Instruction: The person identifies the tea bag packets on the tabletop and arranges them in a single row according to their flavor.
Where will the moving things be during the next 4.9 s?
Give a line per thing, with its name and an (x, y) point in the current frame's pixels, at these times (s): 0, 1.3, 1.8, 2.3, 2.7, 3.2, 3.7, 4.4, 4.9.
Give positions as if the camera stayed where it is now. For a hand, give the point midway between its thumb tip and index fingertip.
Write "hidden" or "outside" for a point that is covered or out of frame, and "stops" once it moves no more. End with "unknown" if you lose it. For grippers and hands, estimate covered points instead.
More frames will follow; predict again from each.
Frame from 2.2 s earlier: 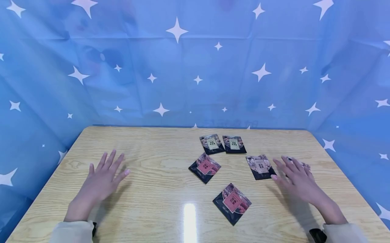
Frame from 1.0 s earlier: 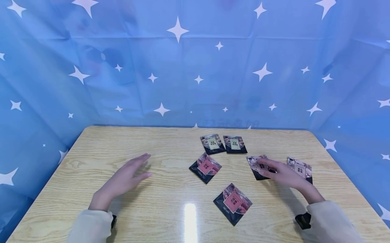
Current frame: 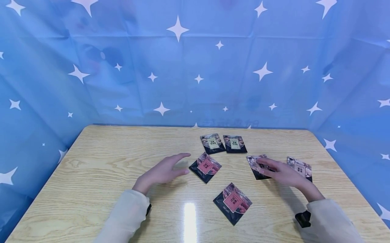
red and black tea packet: (205, 167) (206, 167) (195, 168) (181, 167) (169, 168) (151, 169) (135, 172) (122, 174) (121, 174)
left hand: (194, 162) (215, 170) (202, 171) (189, 169) (176, 169) (158, 169) (141, 172) (126, 175) (125, 174)

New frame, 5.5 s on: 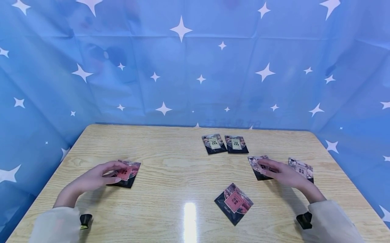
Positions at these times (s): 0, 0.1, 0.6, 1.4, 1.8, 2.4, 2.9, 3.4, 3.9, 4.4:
red and black tea packet: (234, 203) (234, 203) (234, 203) (234, 203) (234, 203) (228, 196) (223, 193) (221, 193) (221, 192) (216, 189)

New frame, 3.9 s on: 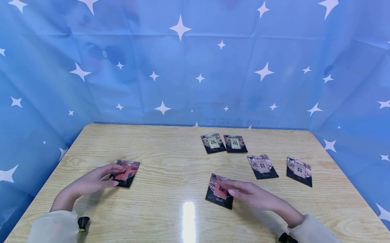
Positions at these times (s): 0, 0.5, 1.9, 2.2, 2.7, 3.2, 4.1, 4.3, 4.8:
red and black tea packet: (221, 191) (215, 188) (175, 175) (166, 175) (157, 175) stops
right hand: (229, 186) (223, 185) (179, 174) (170, 174) (160, 175) (159, 174) (166, 166) (174, 162) (196, 151)

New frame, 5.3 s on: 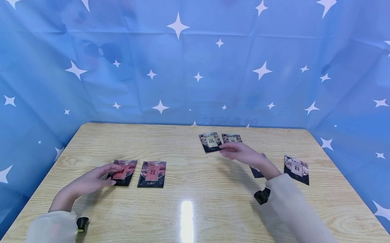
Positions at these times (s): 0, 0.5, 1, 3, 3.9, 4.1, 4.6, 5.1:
pale pink and black tea packet: (260, 166) (260, 166) (260, 166) (237, 171) (201, 172) (196, 173) (186, 174) (184, 175)
right hand: (226, 150) (257, 151) (268, 155) (245, 168) (210, 169) (205, 170) (194, 172) (191, 173)

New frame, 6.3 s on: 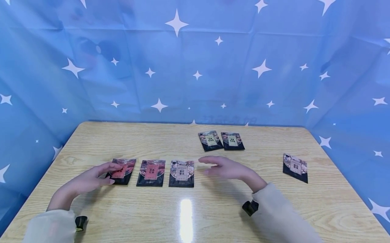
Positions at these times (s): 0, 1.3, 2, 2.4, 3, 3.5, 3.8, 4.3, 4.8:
pale pink and black tea packet: (296, 167) (296, 168) (295, 168) (296, 168) (294, 169) (293, 169) (288, 169) (274, 169) (257, 169)
right hand: (206, 165) (301, 159) (305, 160) (303, 161) (305, 163) (303, 165) (298, 165) (282, 165) (266, 165)

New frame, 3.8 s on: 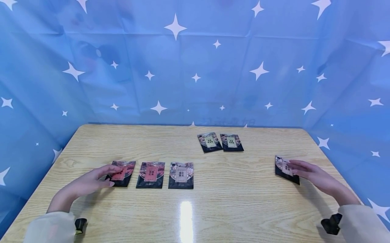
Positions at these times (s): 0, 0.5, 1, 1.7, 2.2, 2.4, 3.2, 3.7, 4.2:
pale pink and black tea packet: (287, 169) (272, 169) (256, 170) (235, 171) (224, 172) (219, 173) (211, 175) stops
right hand: (297, 166) (281, 166) (265, 166) (243, 167) (232, 169) (227, 170) (217, 173) (217, 174) (219, 171)

